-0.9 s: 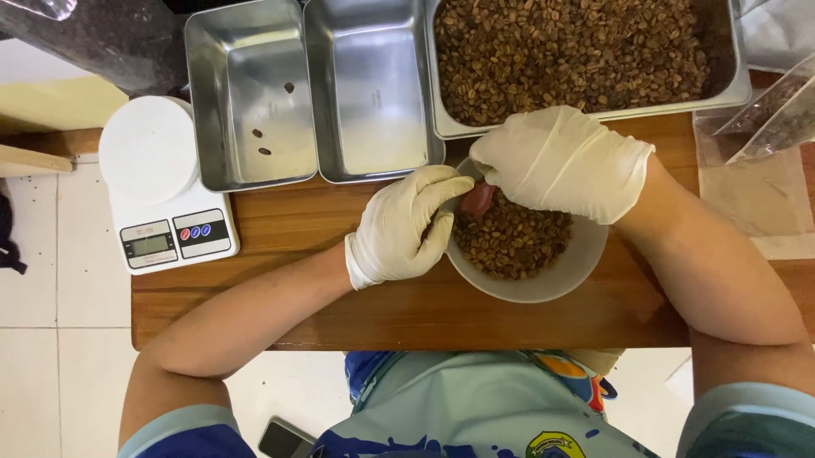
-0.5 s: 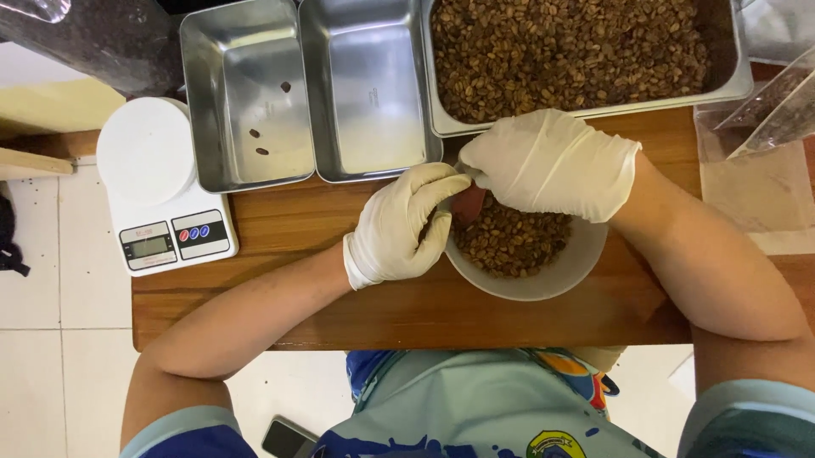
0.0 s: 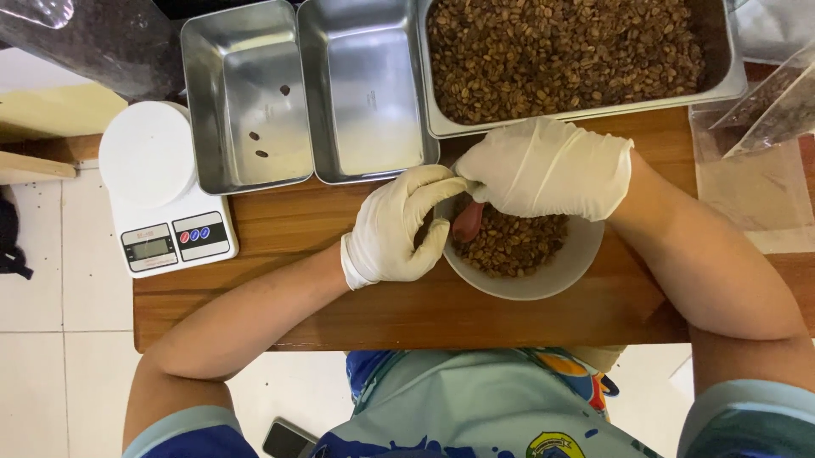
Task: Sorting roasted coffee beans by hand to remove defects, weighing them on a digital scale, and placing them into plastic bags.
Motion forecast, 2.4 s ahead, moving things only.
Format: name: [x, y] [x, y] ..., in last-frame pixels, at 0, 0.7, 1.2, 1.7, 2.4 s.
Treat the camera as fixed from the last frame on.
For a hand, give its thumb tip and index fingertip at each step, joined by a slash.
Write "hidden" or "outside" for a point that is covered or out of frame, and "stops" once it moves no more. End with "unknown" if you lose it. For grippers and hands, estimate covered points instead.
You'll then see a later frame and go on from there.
small red spoon: [467, 221] [470, 240] [476, 187] [281, 50] [541, 173]
few dark coffee beans: hidden [461, 255] [456, 202] [243, 115] [261, 61]
left hand: [439, 217]/[464, 184] [427, 218]/[445, 193] [433, 254]/[432, 256] [440, 250]/[450, 247] [441, 203]/[461, 197]
right hand: [480, 190]/[493, 199] [474, 205]/[485, 217] [512, 144]/[517, 168] [331, 53]/[341, 55] [572, 173]/[603, 173]

